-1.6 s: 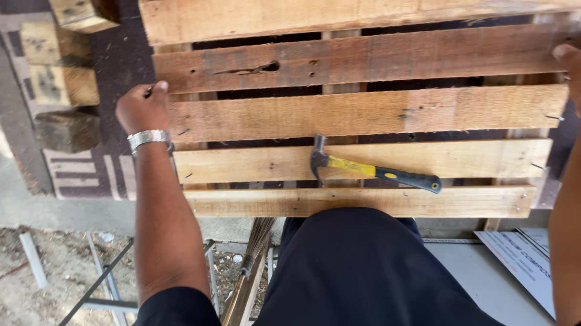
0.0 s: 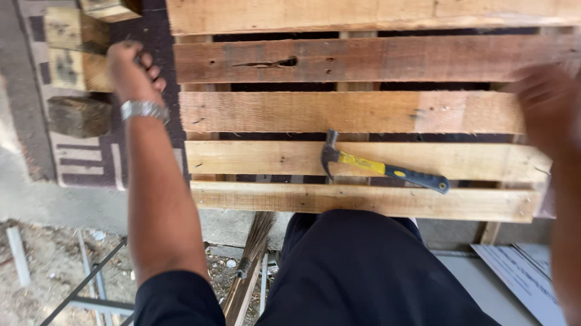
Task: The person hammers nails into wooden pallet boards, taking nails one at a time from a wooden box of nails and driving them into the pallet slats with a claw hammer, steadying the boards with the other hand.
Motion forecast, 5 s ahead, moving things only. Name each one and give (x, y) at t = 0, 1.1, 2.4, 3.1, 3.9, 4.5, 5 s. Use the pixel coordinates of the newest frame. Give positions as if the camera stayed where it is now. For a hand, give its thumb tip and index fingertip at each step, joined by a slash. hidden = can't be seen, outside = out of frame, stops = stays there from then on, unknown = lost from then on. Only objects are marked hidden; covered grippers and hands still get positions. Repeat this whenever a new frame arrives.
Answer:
claw hammer with yellow and black handle: (372, 166) outside outside outside outside (580, 116) (567, 120)
reddish-brown slat with a knot hole: (372, 59) (372, 59) (372, 59) (372, 59) (372, 59) (372, 59) (387, 67)
small dark nail: hidden hidden hidden (573, 69) (580, 67) (580, 69) outside
left hand: (127, 28)/(137, 29) (426, 236)/(428, 235) (462, 204)/(462, 200) (559, 68)/(558, 68) (559, 72)/(562, 70) (559, 71)/(564, 68) (525, 57)/(532, 39)

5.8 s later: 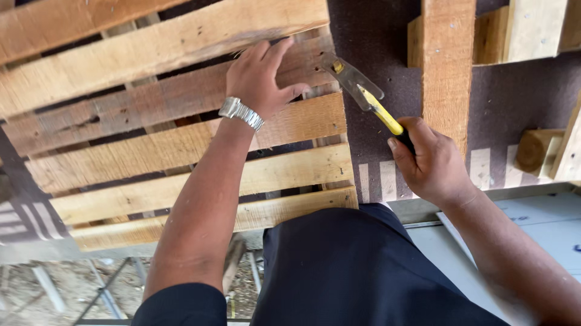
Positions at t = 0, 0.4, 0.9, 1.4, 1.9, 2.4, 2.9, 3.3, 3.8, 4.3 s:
claw hammer with yellow and black handle: (378, 109) (476, 113) (369, 109) (419, 96) (386, 102) (334, 113) (310, 166) (311, 172) (294, 156) (380, 38)
left hand: (309, 91)/(286, 42) (312, 87)/(288, 36) (309, 85)/(286, 33) (308, 88)/(286, 35) (292, 61)/(275, 25) (308, 161)/(319, 149) (327, 181)/(335, 181) (320, 199)/(333, 192) (324, 181)/(328, 170) outside
right hand: (393, 140)/(401, 129) (413, 134)/(422, 128) (387, 143)/(398, 143) (398, 126)/(404, 126) (386, 139)/(390, 139) (339, 159)/(350, 151) (326, 203)/(329, 189) (326, 214)/(330, 200) (323, 179)/(324, 167) (378, 69)/(368, 66)

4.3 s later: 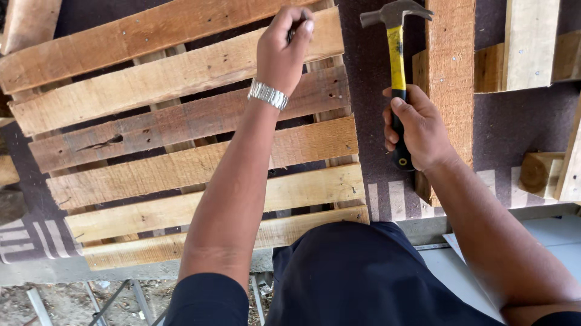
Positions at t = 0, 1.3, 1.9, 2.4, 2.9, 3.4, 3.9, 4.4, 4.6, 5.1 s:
claw hammer with yellow and black handle: (397, 72) (376, 74) (384, 73) (392, 64) (376, 60) (424, 52) (430, 73) (375, 57) (385, 64) (397, 81)
small dark nail: (306, 20) (308, 25) (319, 37) (325, 36) (327, 35) (329, 33) (329, 33) (329, 33) hidden hidden
left hand: (310, 26)/(312, 27) (310, 28)/(311, 28) (320, 37)/(324, 34) (327, 37)/(327, 32) (329, 36)/(326, 36) (308, 27)/(319, 30) (289, 16)/(296, 25) (291, 15)/(300, 25) (293, 16)/(299, 26) (292, 10)/(299, 12)
right hand: (395, 99)/(385, 96) (380, 97)/(367, 100) (386, 101)/(375, 102) (400, 105)/(403, 93) (394, 102)/(399, 87) (410, 91)/(415, 80) (396, 83)/(400, 76) (391, 93)/(400, 88) (393, 88)/(401, 86) (398, 122)/(401, 119)

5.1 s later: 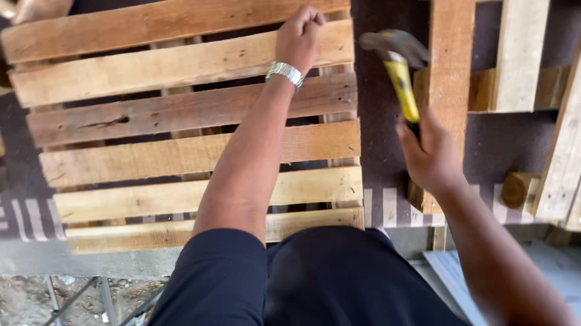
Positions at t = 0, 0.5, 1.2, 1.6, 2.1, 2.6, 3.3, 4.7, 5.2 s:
claw hammer with yellow and black handle: (403, 91) (363, 174) (197, 214) (165, 214) (125, 198) (86, 208) (8, 181) (28, 175) (54, 173)
left hand: (312, 18)/(318, 20) (265, 187)/(269, 170) (166, 251)/(172, 243) (99, 245)/(104, 248) (1, 194)/(7, 189) (17, 144)/(17, 141) (19, 146)/(14, 143) (17, 131)/(52, 137) (15, 131)/(48, 137)
right hand: (401, 127)/(403, 126) (367, 202)/(366, 197) (210, 238)/(213, 221) (172, 239)/(177, 227) (134, 225)/(136, 215) (82, 235)/(89, 225) (7, 202)/(14, 194) (27, 198)/(37, 192) (53, 194)/(63, 190)

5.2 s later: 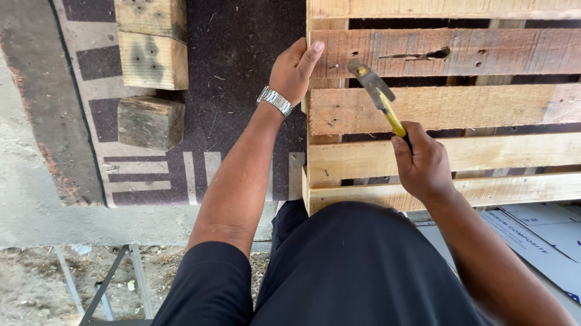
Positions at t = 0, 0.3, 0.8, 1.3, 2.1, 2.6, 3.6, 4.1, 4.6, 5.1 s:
claw hammer with yellow and black handle: (388, 110) (397, 109) (452, 119) (426, 129) (378, 95) (386, 118) (380, 79) (418, 69) (414, 54) (393, 62)
small dark nail: hidden hidden hidden hidden hidden hidden (346, 125) (364, 121) outside outside
left hand: (321, 46)/(318, 62) (320, 43)/(317, 61) (321, 41)/(312, 65) (319, 40)/(318, 30) (317, 42)/(300, 45) (329, 6)/outside (309, 50)/(329, 56) (351, 104)/(364, 104) outside outside
right hand: (394, 138)/(398, 133) (406, 142)/(405, 137) (415, 144)/(412, 137) (410, 145)/(414, 137) (388, 130)/(394, 134) (390, 141)/(390, 148) (353, 125)/(364, 124) (373, 124)/(383, 118) (391, 96)/(393, 102) (386, 103)/(387, 104)

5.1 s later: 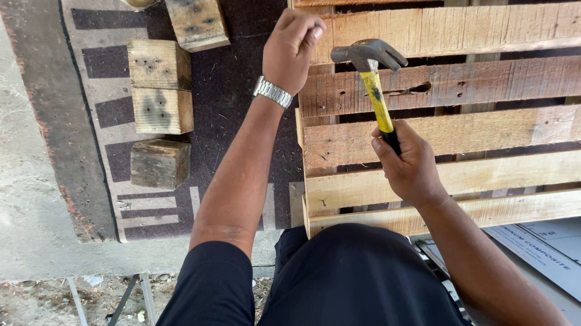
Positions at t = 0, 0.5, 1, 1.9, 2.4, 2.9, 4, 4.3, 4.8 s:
claw hammer with yellow and black handle: (379, 104) (377, 97) (362, 78) (392, 81) (398, 53) (416, 71) (497, 62) (375, 71) (427, 59)
small dark nail: (319, 27) (322, 43) (322, 45) (322, 46) (322, 46) (322, 46) (322, 46) hidden hidden
left hand: (316, 30)/(322, 30) (317, 42)/(324, 42) (318, 46)/(324, 43) (307, 34)/(298, 46) (306, 35)/(306, 42) (307, 33)/(308, 41) (305, 31)/(306, 44) (304, 30)/(307, 39) (304, 27)/(306, 37)
right hand: (376, 141)/(377, 142) (380, 130)/(383, 127) (371, 109)/(380, 112) (391, 115)/(399, 118) (394, 95)/(403, 99) (392, 99)/(397, 96) (428, 104)/(425, 95) (386, 105)/(390, 111) (402, 99)/(407, 104)

